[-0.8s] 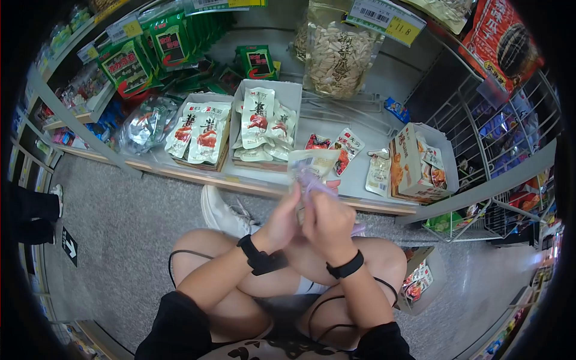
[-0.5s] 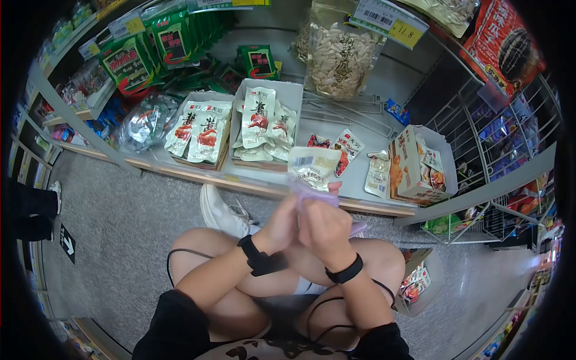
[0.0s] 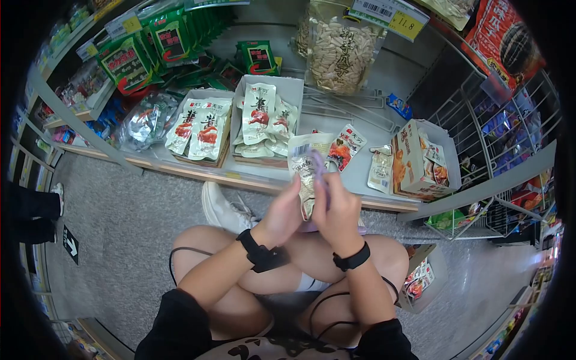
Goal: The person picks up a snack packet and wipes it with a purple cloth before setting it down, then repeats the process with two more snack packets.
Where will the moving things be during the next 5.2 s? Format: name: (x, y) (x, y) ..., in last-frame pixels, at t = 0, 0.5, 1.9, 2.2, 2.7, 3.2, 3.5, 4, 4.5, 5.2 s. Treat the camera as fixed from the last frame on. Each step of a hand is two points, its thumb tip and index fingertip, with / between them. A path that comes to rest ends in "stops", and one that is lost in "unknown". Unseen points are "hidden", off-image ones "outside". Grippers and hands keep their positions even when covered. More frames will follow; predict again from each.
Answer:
white and orange snack packet: (310, 171) (311, 172) (305, 169) (301, 164) (312, 172) (316, 179) (324, 186) (314, 177) (314, 174) (304, 161)
purple cloth: (321, 184) (339, 189) (325, 196) (321, 198) (333, 187) (340, 191) (327, 190) (318, 190) (307, 193) (314, 207)
left hand: (296, 172)/(324, 170) (295, 169)/(323, 167) (306, 177)/(308, 163) (314, 183)/(314, 172) (322, 205)/(321, 181) (324, 215)/(326, 193) (310, 214)/(318, 197) (312, 205)/(318, 178) (318, 213)/(324, 192) (301, 170)/(312, 163)
right hand: (316, 186)/(319, 185) (341, 176)/(344, 176) (329, 185)/(332, 182) (326, 190)/(328, 189) (330, 183)/(333, 179) (340, 181)/(340, 181) (327, 185)/(330, 185) (316, 189)/(318, 183) (307, 202)/(306, 197) (314, 198)/(314, 191)

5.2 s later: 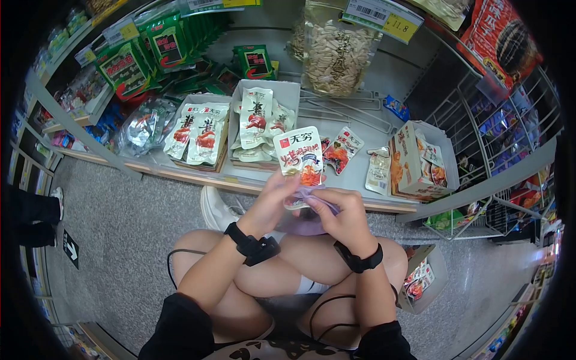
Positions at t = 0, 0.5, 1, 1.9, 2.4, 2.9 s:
white and orange snack packet: (301, 165) (311, 177) (304, 174) (203, 138) (223, 136) (295, 169)
purple cloth: (311, 211) (327, 200) (326, 203) (291, 187) (403, 159) (339, 161)
left hand: (298, 174)/(309, 167) (322, 196)/(317, 182) (318, 197)/(312, 180) (232, 145)/(222, 137) (247, 144)/(241, 133) (298, 173)/(299, 166)
right hand: (311, 201)/(311, 194) (334, 181)/(333, 182) (328, 184)/(328, 184) (339, 196)/(339, 200) (438, 174)/(438, 164) (337, 180)/(342, 167)

